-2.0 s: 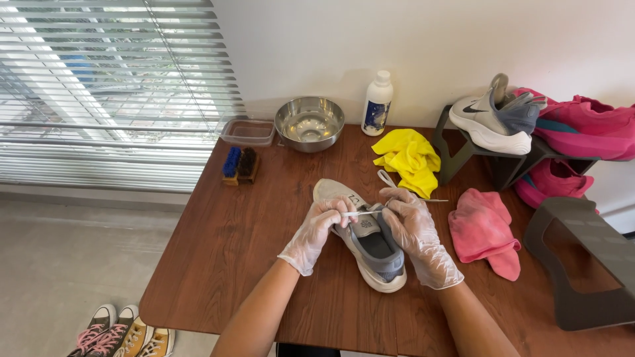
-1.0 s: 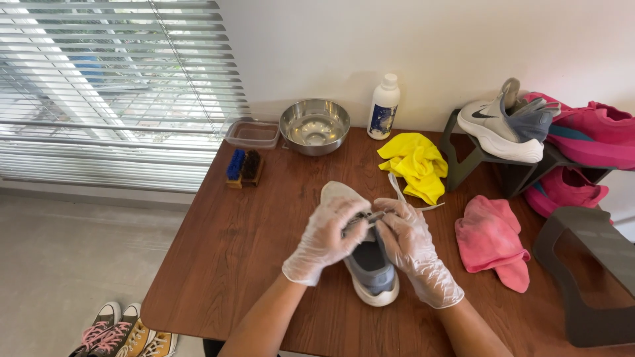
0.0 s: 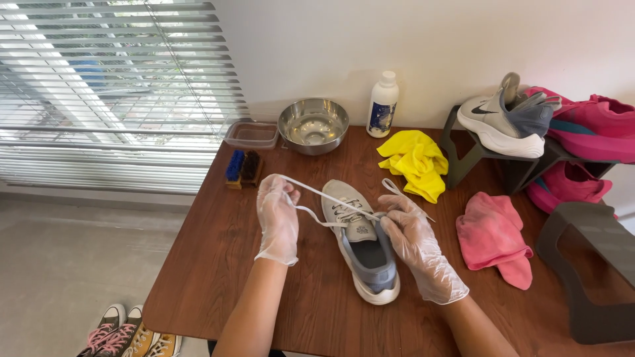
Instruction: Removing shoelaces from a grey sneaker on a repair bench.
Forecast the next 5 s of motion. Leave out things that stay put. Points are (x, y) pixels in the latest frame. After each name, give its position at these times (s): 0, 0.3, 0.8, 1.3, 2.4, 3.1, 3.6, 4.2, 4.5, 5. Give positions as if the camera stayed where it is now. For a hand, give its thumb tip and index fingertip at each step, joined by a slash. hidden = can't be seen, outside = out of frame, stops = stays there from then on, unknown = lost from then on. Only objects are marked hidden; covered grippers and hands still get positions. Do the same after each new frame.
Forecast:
grey sneaker: (361, 241) (357, 241) (361, 242) (372, 228) stops
light grey shoelace: (339, 206) (348, 211) (365, 212) (334, 207) (358, 201) (366, 201) (365, 201) (374, 192) (379, 189) (359, 200)
left hand: (281, 180)/(280, 181) (330, 198)/(332, 184) (366, 223)/(361, 224) (259, 174)/(253, 169) (355, 210)/(349, 206) (351, 212)/(347, 189) (354, 217)/(349, 206) (352, 215)/(349, 203) (353, 216)/(350, 207) (358, 214)/(353, 200)
right hand: (378, 220)/(383, 231) (372, 223)/(379, 235) (377, 220)/(384, 230) (399, 206)/(398, 217) (361, 204)/(367, 199) (364, 213)/(356, 195) (367, 214)/(358, 194) (394, 165)/(385, 165) (405, 176)/(399, 176) (357, 199)/(351, 187)

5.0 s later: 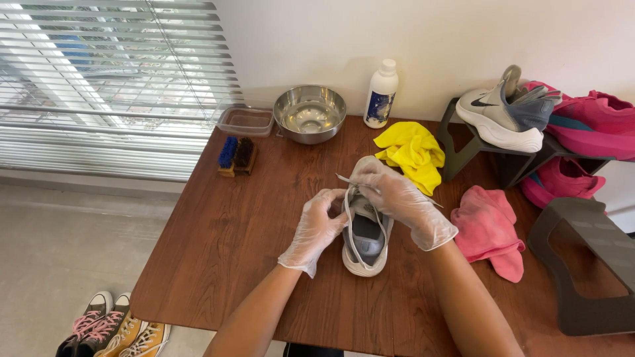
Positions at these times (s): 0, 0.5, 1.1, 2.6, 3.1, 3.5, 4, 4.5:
grey sneaker: (367, 217) (365, 217) (363, 220) (361, 224) stops
light grey shoelace: (356, 192) (356, 195) (354, 195) (367, 203) (361, 208) (368, 197) (358, 204) (372, 195)
left hand: (355, 207)/(350, 192) (350, 209)/(348, 180) (347, 215)/(352, 198) (351, 213)/(357, 198) (349, 208)/(348, 185) (349, 208)/(348, 182) (350, 208)/(347, 176) (349, 213)/(350, 183)
right hand: (354, 191)/(348, 179) (360, 197)/(357, 183) (360, 193)/(361, 184) (371, 179)/(368, 175) (360, 194)/(358, 192) (390, 161)/(391, 157) (358, 197)/(358, 194) (385, 161)/(386, 165)

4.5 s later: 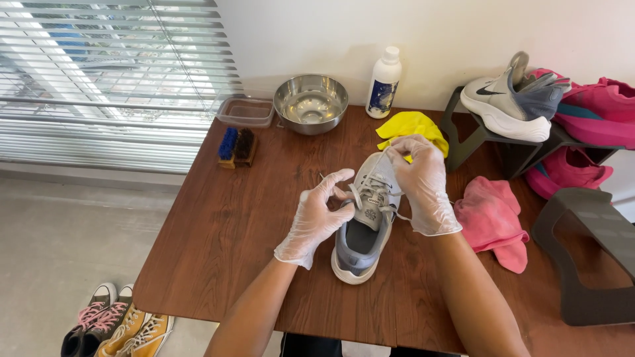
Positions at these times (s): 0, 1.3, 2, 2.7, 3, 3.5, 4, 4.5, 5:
light grey shoelace: (375, 186) (369, 197) (375, 187) (377, 185) (368, 194) (366, 196) (395, 185) (384, 204) (385, 207)
left hand: (351, 205)/(353, 174) (350, 201)/(339, 161) (350, 201)/(344, 169) (351, 201)/(350, 178) (351, 201)/(346, 165) (350, 205)/(350, 172) (353, 205)/(353, 194) (345, 213)/(353, 198) (365, 204)/(371, 191)
right hand: (388, 152)/(389, 156) (365, 190)/(361, 188) (392, 154)/(391, 153) (413, 152)/(413, 145) (366, 183)/(347, 174) (359, 182)/(357, 181) (442, 131)/(437, 128) (417, 195)/(419, 185) (387, 224)/(386, 206)

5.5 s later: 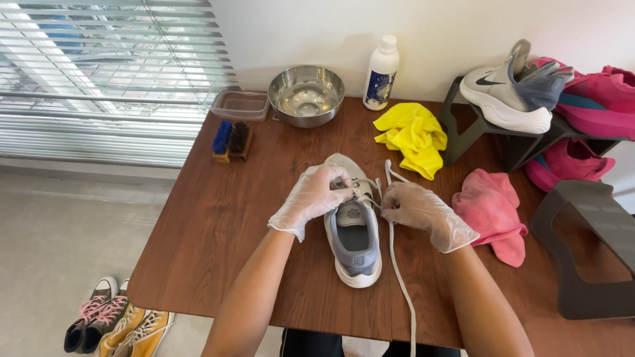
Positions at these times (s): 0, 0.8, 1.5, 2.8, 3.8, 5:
grey sneaker: (352, 220) (357, 219) (360, 220) (360, 221) stops
light grey shoelace: (378, 200) (385, 187) (364, 186) (353, 187) (361, 190) (363, 191)
left hand: (356, 193)/(351, 186) (351, 189)/(360, 185) (357, 190)/(358, 185) (347, 174)/(341, 174) (356, 189)/(352, 187) (356, 198)/(358, 195)
right hand: (385, 218)/(386, 213) (411, 209)/(408, 198) (362, 203)/(366, 196) (365, 209)/(371, 205) (371, 207)/(378, 208) (374, 212)/(378, 210)

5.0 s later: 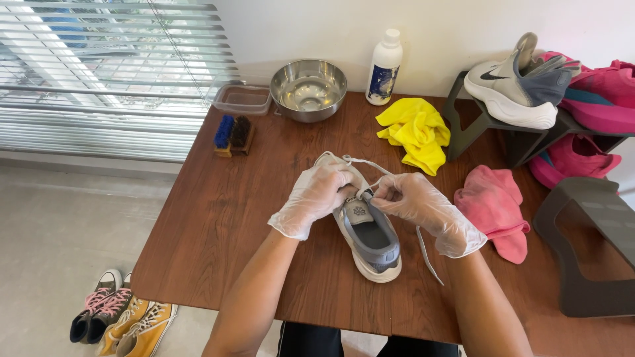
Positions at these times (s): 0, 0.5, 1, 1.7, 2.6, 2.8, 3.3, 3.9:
light grey shoelace: (362, 185) (348, 182) (343, 186) (355, 191) (341, 186) (342, 186) (337, 187) (345, 193)
left hand: (355, 192)/(358, 190) (323, 154)/(325, 151) (307, 153)/(320, 139) (351, 191)/(354, 188) (292, 133)/(292, 132) (291, 132)/(291, 130) (288, 133)/(289, 130) (350, 196)/(356, 194)

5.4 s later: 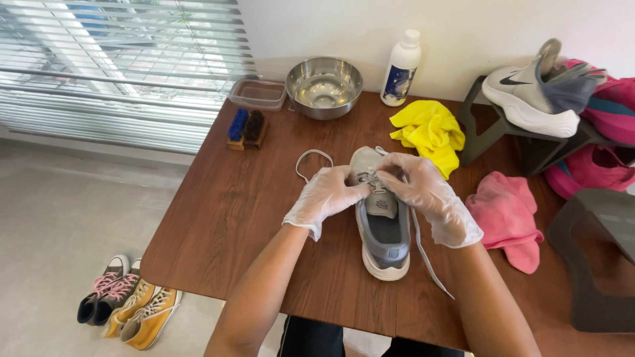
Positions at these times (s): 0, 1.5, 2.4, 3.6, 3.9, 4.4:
light grey shoelace: (375, 182) (384, 172) (368, 179) (378, 178) (375, 176) (370, 176)
left hand: (371, 193)/(356, 194) (358, 192)/(359, 182) (289, 136)/(293, 141) (367, 186)/(362, 185) stops
right hand: (378, 178)/(376, 169) (421, 153)/(413, 113) (539, 117)/(541, 115) (407, 170)/(412, 139) (379, 179)/(372, 159) (376, 183)/(376, 176)

